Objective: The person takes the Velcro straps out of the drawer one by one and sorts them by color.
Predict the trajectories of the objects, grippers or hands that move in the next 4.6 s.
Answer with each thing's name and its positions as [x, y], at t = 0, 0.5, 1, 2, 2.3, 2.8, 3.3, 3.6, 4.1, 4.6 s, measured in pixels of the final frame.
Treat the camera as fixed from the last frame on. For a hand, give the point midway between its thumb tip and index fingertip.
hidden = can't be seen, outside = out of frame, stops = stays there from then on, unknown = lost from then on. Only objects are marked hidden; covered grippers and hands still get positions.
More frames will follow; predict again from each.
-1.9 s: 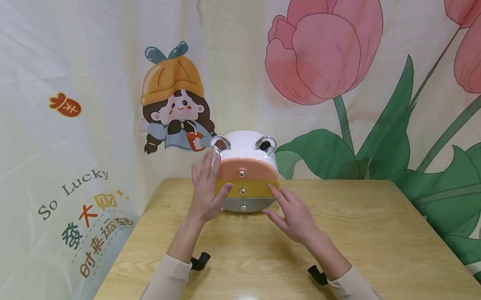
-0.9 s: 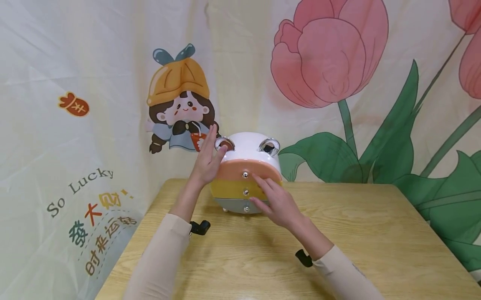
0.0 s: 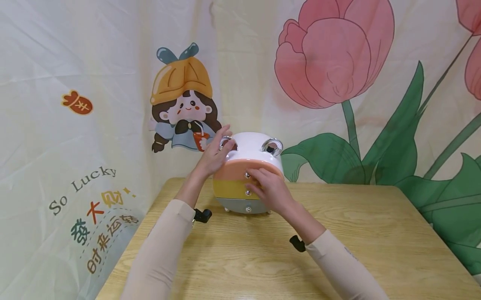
peach-pink drawer with silver knob: [247, 172] [247, 172] [248, 172] [249, 175] [249, 177] [249, 181] [249, 185] [249, 187] stops
left hand: [220, 134] [224, 141] stops
right hand: [233, 178] [233, 176] [233, 177] [234, 181] [234, 185] [234, 191] [233, 196] [233, 200] [233, 204] [233, 206]

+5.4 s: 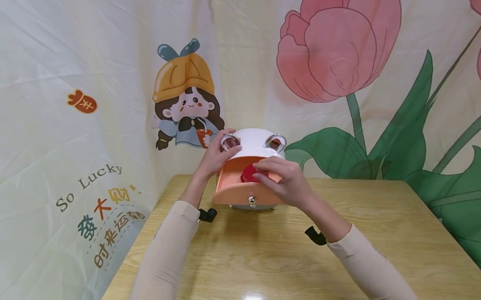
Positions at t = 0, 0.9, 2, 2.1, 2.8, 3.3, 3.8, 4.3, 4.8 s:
red Velcro strap roll: [254, 172] [254, 172] [255, 172] [255, 172] [261, 171] [280, 162] [294, 160] [300, 164] [299, 175]
right hand: [241, 174] [241, 175] [244, 176] [244, 176] [250, 173] [269, 165] [280, 164] [286, 166] [283, 177]

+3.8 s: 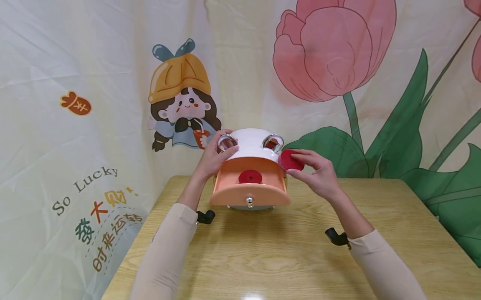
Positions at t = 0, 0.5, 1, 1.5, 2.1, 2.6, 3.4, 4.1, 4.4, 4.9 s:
red Velcro strap roll: [291, 161] [297, 164] [297, 176] [297, 186] [296, 190] [295, 193] [295, 197] stops
right hand: [277, 164] [283, 166] [281, 177] [281, 186] [280, 190] [280, 194] [279, 178] [271, 163] [260, 166] [249, 170]

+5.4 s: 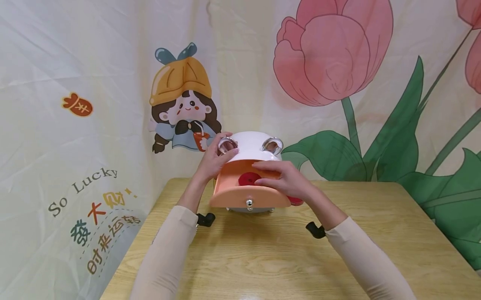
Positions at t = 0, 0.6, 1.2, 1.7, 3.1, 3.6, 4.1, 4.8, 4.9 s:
red Velcro strap roll: [250, 180] [250, 180] [249, 180] [249, 180] [272, 165] [282, 163] [290, 164] [297, 173] [298, 175]
right hand: [243, 175] [238, 179] [238, 184] [240, 185] [261, 170] [270, 169] [277, 169] [283, 177] [283, 179]

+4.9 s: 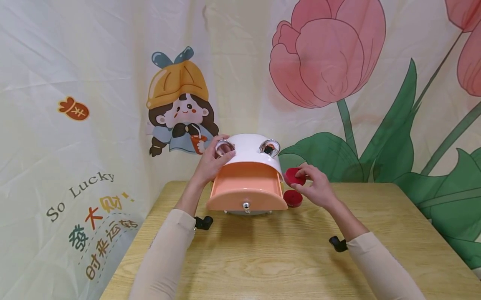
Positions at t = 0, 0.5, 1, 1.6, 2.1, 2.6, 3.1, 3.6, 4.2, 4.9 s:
red Velcro strap roll: [295, 177] [294, 190] [295, 204] [295, 211] [296, 213] [296, 213] [296, 213] [300, 214] stops
right hand: [280, 181] [279, 193] [279, 209] [281, 213] [281, 215] [282, 216] [281, 216] [277, 190] [273, 179] [262, 183]

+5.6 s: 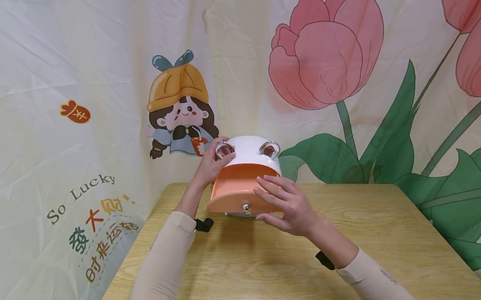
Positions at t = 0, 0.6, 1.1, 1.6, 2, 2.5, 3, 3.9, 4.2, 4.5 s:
peach-pink drawer with silver knob: [247, 193] [247, 193] [246, 194] [245, 189] [245, 182] [246, 178] [246, 176] stops
right hand: [244, 202] [233, 210] [232, 212] [231, 203] [233, 195] [233, 191] [233, 189] [233, 186] [232, 187] [232, 190]

